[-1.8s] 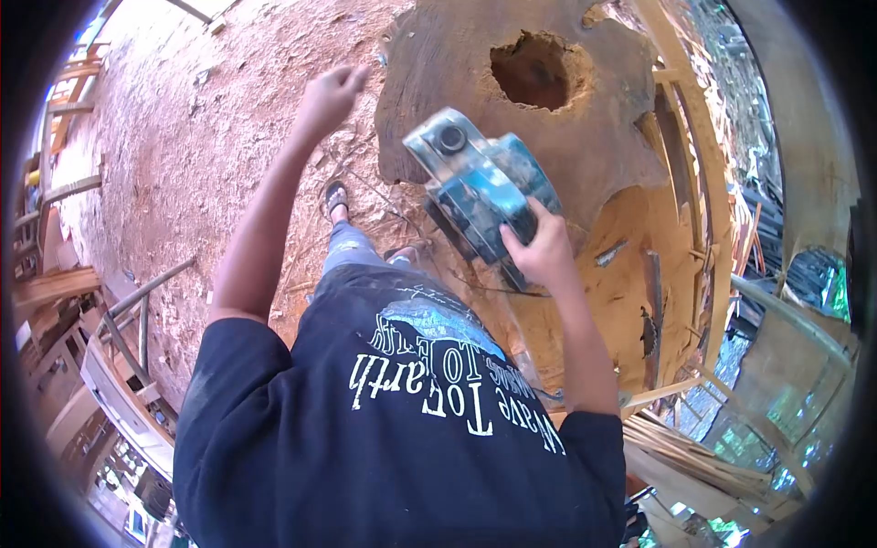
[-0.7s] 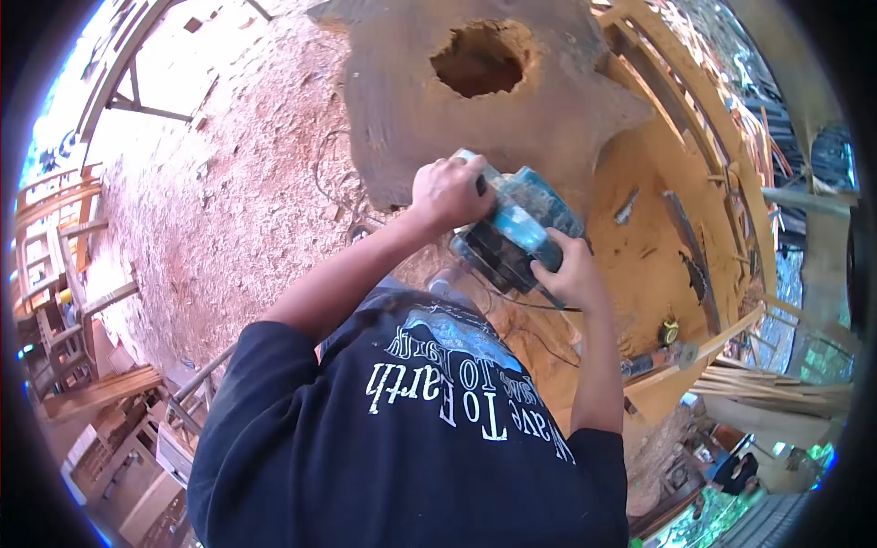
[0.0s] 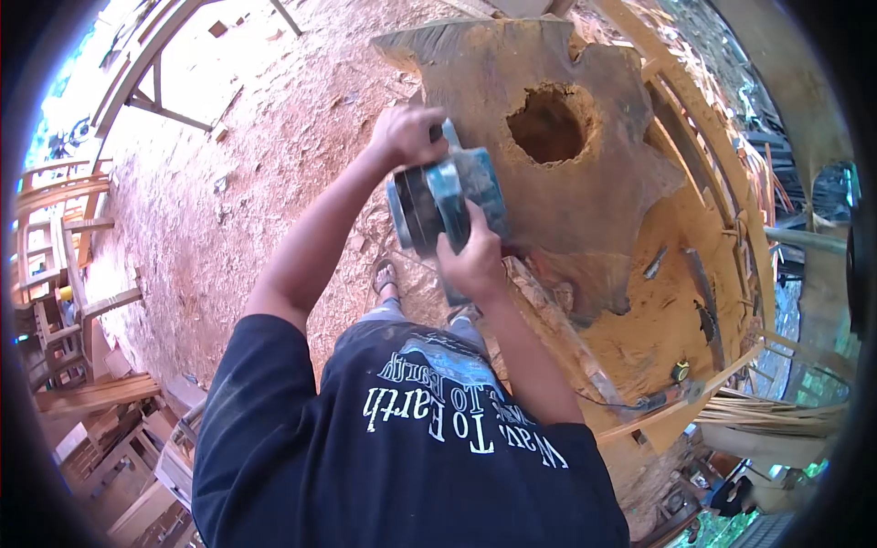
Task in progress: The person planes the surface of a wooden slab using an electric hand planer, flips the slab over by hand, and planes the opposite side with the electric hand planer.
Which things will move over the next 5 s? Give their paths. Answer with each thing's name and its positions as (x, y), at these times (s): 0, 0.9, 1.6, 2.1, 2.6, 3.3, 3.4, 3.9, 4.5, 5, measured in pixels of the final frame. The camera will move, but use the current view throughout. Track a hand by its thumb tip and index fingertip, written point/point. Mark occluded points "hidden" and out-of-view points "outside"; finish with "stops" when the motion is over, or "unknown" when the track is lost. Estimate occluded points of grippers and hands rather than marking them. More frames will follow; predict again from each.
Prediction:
teal electric hand planer: (447, 200) (442, 289) (424, 141) (418, 54) (418, 82) (426, 162) (421, 133) (396, 58) (379, 16) (445, 246)
left hand: (441, 138)/(436, 126) (463, 217)/(452, 213) (417, 63)/(406, 70) (323, 270)/(310, 273) (313, 260)/(306, 266) (353, 248)/(343, 252) (343, 249)/(334, 255) (321, 253)/(314, 258) (317, 232)/(314, 239) (328, 258)/(319, 263)
right hand: (443, 234)/(461, 201) (439, 328)/(468, 298) (431, 151)/(457, 121) (426, 42)/(449, 19) (433, 75)/(457, 48) (441, 180)/(463, 148) (436, 141)/(456, 110) (412, 46)/(422, 20) (386, 2)/outside (456, 296)/(486, 265)

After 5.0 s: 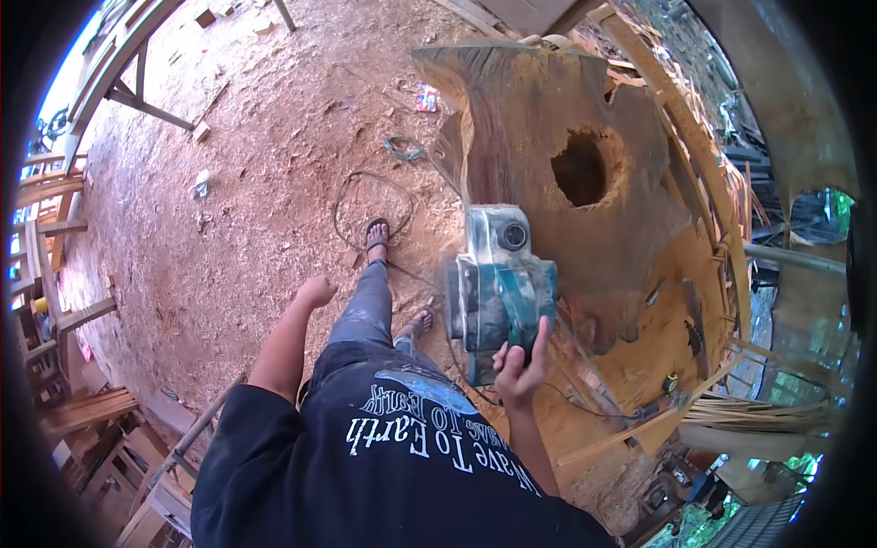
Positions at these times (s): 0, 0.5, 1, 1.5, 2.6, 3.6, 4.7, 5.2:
teal electric hand planer: (502, 296) (475, 101) (464, 28) (504, 256) (552, 26) (512, 71) (484, 168) (505, 68)
left hand: (338, 285)/(326, 289) (341, 278)/(333, 281) (340, 219)/(331, 225) (419, 18)/(409, 28) (436, 32)/(426, 44) (428, 21)/(415, 28) (427, 17)/(423, 29) (415, 17)/(418, 30)
right hand: (514, 346)/(542, 316) (499, 95)/(511, 66) (465, 4)/outside (493, 308)/(528, 288) (565, 17)/(587, 14) (520, 81)/(544, 73) (489, 211)/(524, 191) (516, 79)/(538, 65)

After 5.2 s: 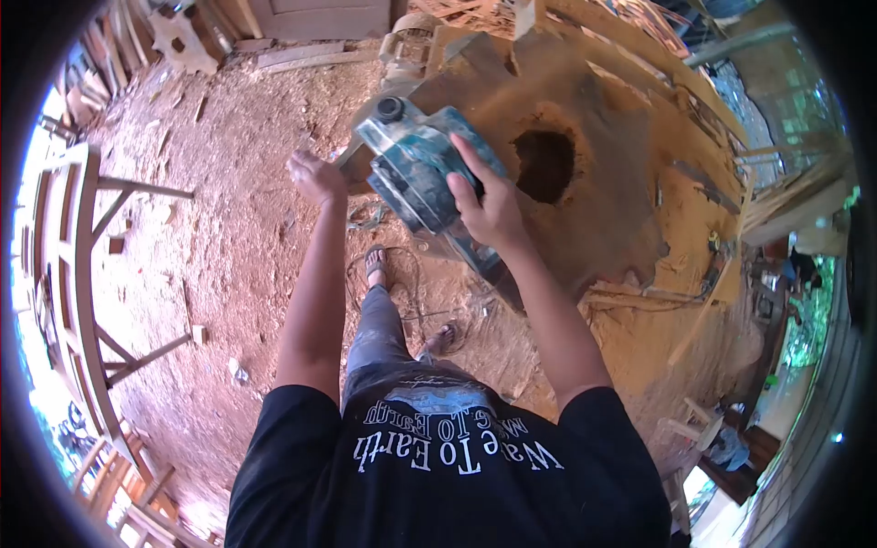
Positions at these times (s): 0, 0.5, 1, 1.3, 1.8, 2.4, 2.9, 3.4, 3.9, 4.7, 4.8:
teal electric hand planer: (432, 173) (407, 93) (511, 279) (505, 188) (480, 68) (491, 211) (475, 156) (460, 88) (454, 108) (460, 129) (457, 115)
left hand: (293, 150)/(304, 152) (295, 143)/(294, 150) (318, 134)/(313, 147) stops
right hand: (451, 179)/(455, 140) (388, 87)/(406, 48) (514, 326)/(534, 297) (507, 212)/(527, 175) (496, 57)/(511, 30) (506, 235)/(527, 199) (482, 169)/(502, 129) (464, 83)/(484, 47) (463, 107)/(484, 68) (460, 140)/(477, 95) (456, 125)/(471, 80)

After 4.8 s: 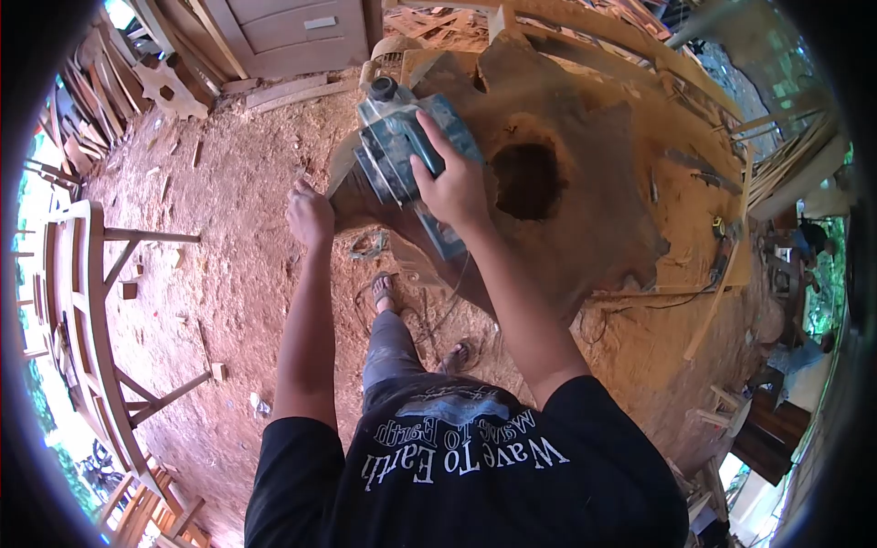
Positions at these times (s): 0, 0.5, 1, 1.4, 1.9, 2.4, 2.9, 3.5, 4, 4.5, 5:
teal electric hand planer: (415, 151) (408, 110) (534, 367) (519, 291) (464, 155) (434, 101) (434, 196) (430, 197) (403, 71) (471, 300) (414, 136)
right hand: (417, 160)/(423, 113) (404, 99)/(417, 59) (547, 413)/(564, 393) (530, 319)/(550, 284) (476, 146)/(495, 109) (456, 72)/(470, 43) (459, 200)/(480, 156) (449, 201)/(466, 157) (405, 56)/(422, 20) (487, 337)/(510, 301) (422, 130)/(433, 86)

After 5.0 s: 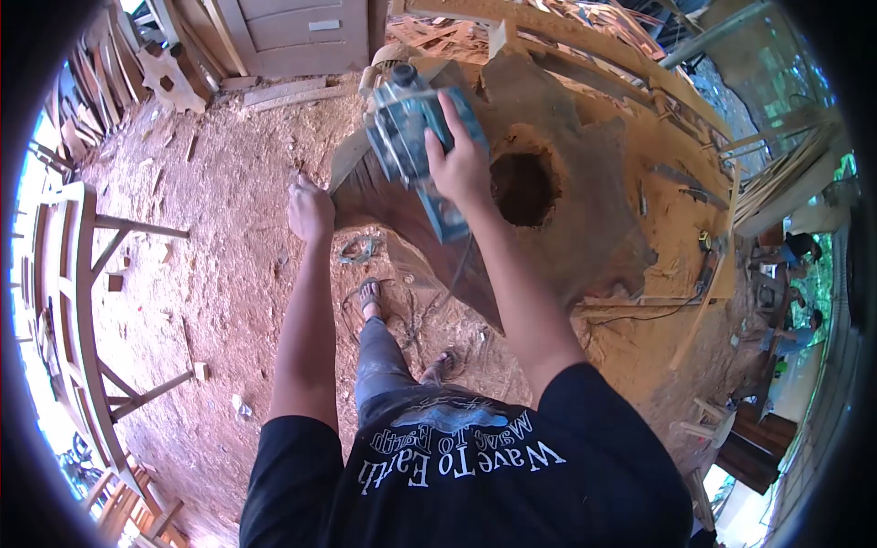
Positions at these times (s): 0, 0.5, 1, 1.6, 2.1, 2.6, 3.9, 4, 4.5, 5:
teal electric hand planer: (423, 137) (454, 157) (491, 292) (418, 107) (510, 298) (549, 342) (548, 289) (540, 264) (466, 149) (514, 303)
right hand: (431, 132)/(445, 90) (432, 156)/(450, 111) (475, 322)/(495, 280) (401, 100)/(418, 62) (507, 330)/(533, 296) (547, 377)/(573, 348) (568, 316)/(585, 282) (558, 285)/(574, 248) (480, 129)/(503, 92) (526, 330)/(554, 296)

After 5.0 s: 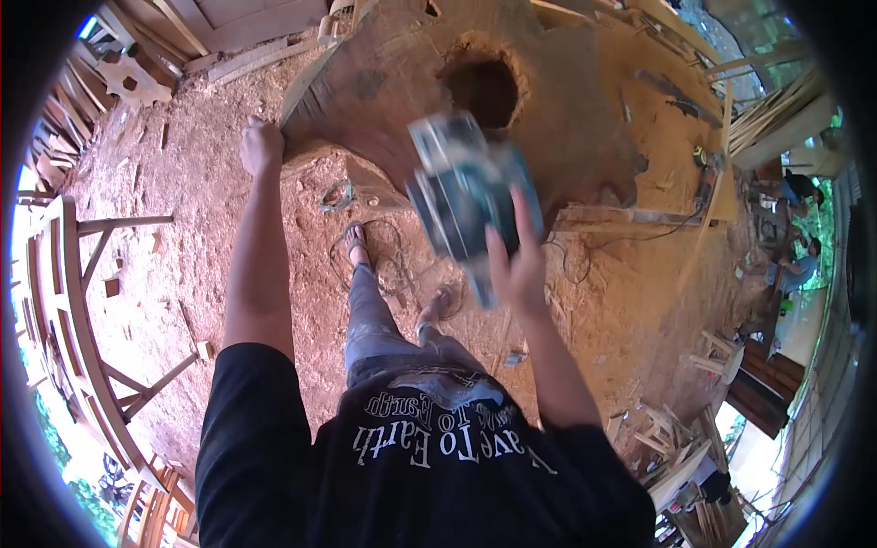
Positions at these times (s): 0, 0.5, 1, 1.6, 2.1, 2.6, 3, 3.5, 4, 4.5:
teal electric hand planer: (473, 197) (446, 184) (364, 84) (367, 18) (433, 211) (374, 111) (320, 21) (419, 197) (357, 85) (295, 65)
left hand: (253, 116)/(256, 131) (263, 120)/(259, 128) (250, 119)/(261, 130) (264, 120)/(270, 131) (252, 120)/(257, 134) (253, 121)/(259, 135) (250, 121)/(259, 133) (249, 120)/(256, 132) (261, 127)/(272, 136) (326, 1)/outside
right hand: (492, 229)/(518, 184) (468, 206)/(493, 160) (393, 79)/(410, 31) (382, 9)/outside (454, 246)/(483, 198) (404, 112)/(412, 63) (331, 7)/outside (444, 223)/(463, 177) (370, 94)/(402, 57) (299, 62)/(336, 27)

